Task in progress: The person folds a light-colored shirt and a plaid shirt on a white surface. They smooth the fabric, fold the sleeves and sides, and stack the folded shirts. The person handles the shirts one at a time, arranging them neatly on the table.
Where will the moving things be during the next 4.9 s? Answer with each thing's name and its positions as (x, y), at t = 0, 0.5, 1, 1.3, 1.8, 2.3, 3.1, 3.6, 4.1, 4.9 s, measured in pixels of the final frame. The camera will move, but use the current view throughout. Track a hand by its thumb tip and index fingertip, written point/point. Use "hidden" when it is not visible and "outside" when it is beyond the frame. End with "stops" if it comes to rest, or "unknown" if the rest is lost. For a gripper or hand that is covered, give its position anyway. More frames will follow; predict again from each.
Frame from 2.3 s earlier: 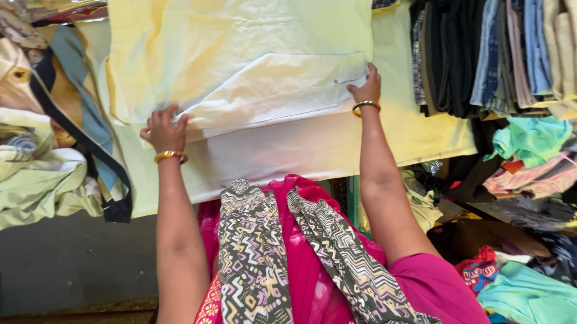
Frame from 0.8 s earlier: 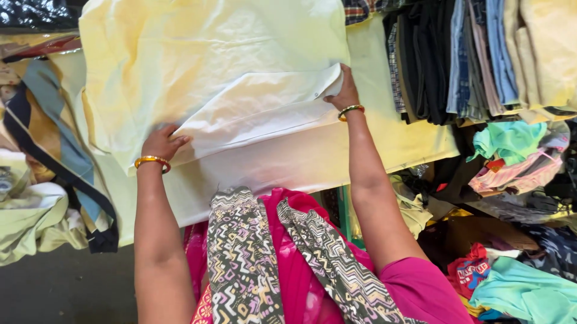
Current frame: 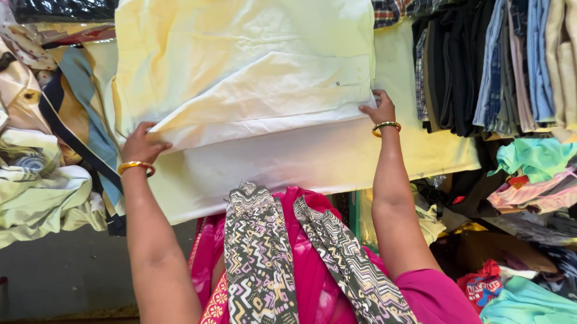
white long-sleeved shirt: (245, 65) (244, 70) (251, 83) (249, 82) (245, 84) (240, 85) (235, 80) (243, 89) (243, 84) (259, 79)
left hand: (172, 146)/(155, 127) (156, 153)/(142, 149) (233, 150)/(231, 134) (218, 165)/(211, 143) (178, 141)/(163, 140) (188, 157)/(182, 149) (187, 153)/(175, 144) (227, 153)/(213, 132) (196, 142)/(186, 128) (181, 28)/(175, 13)
right hand: (359, 106)/(378, 86) (373, 110)/(382, 111) (313, 124)/(318, 103) (315, 130)/(313, 109) (352, 106)/(346, 102) (358, 117)/(351, 113) (355, 130)/(352, 121) (327, 128)/(333, 105) (342, 112)/(346, 96) (348, 14)/outside

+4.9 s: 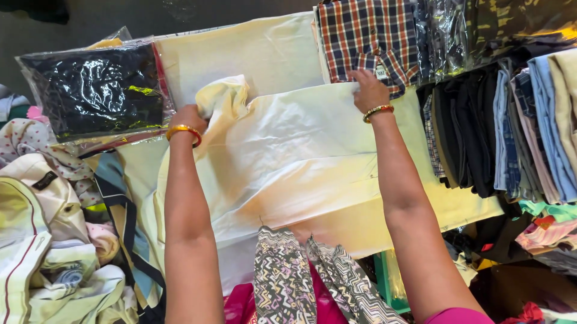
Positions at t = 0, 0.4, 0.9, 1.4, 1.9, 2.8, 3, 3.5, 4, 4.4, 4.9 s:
white long-sleeved shirt: (279, 155) (272, 177) (264, 175) (268, 180) (267, 182) (258, 174) (259, 176) (263, 182) (265, 181) (255, 183) (252, 180)
left hand: (207, 118)/(200, 106) (165, 140)/(159, 136) (186, 245)/(194, 237) (161, 184)/(160, 180) (171, 174)/(163, 166) (199, 186)/(165, 172) (204, 196)/(161, 177) (199, 211)/(179, 189) (257, 168)/(244, 147) (193, 173)/(169, 159) (184, 184)/(161, 167)
right hand: (357, 92)/(351, 73) (385, 119)/(382, 118) (372, 160)/(368, 156) (366, 133)/(370, 119) (361, 125)/(361, 119) (348, 146)/(364, 131) (352, 142)/(361, 130) (359, 148)/(362, 138) (277, 162)/(275, 141) (336, 127)/(348, 107) (327, 128)/(338, 102)

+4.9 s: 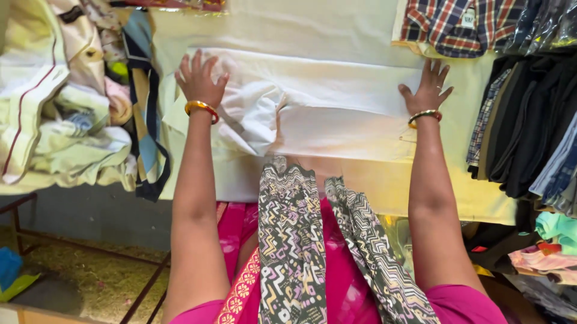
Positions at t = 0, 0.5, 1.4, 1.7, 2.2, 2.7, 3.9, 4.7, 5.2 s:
white long-sleeved shirt: (299, 106) (304, 103) (303, 114) (307, 113) (319, 106) (328, 112) (330, 111) (316, 108) (319, 104)
left hand: (230, 81)/(214, 52) (189, 138)/(193, 115) (333, 175)/(338, 150) (254, 114)/(263, 93) (250, 102)/(254, 97) (259, 99)/(255, 83) (242, 73)/(235, 67) (339, 107)/(343, 81) (245, 68)/(233, 42)
right hand: (400, 81)/(428, 55) (341, 127)/(345, 108) (368, 141)/(347, 138) (345, 178)/(344, 146) (412, 142)/(407, 140) (470, 140)/(479, 137) (447, 103)/(455, 101) (351, 107)/(364, 80) (411, 95)/(433, 76)

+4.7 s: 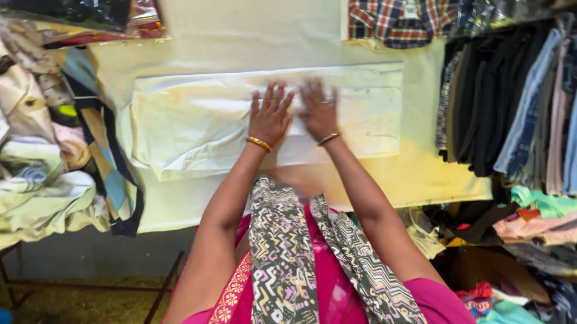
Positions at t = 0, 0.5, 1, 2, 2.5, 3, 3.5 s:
white long-sleeved shirt: (266, 120) (267, 116) (264, 119) (261, 114) (263, 117) (240, 115) (234, 128)
left hand: (288, 115)/(285, 89) (186, 95)/(166, 72) (187, 99)/(162, 75) (316, 131)/(314, 114) (337, 109)/(345, 105) (327, 107)/(322, 86) (280, 126)/(271, 100)
right hand: (302, 111)/(307, 84) (354, 90)/(371, 68) (352, 94)/(369, 70) (383, 102)/(415, 87) (378, 103)/(388, 89) (337, 122)/(341, 96) (286, 139)/(289, 109)

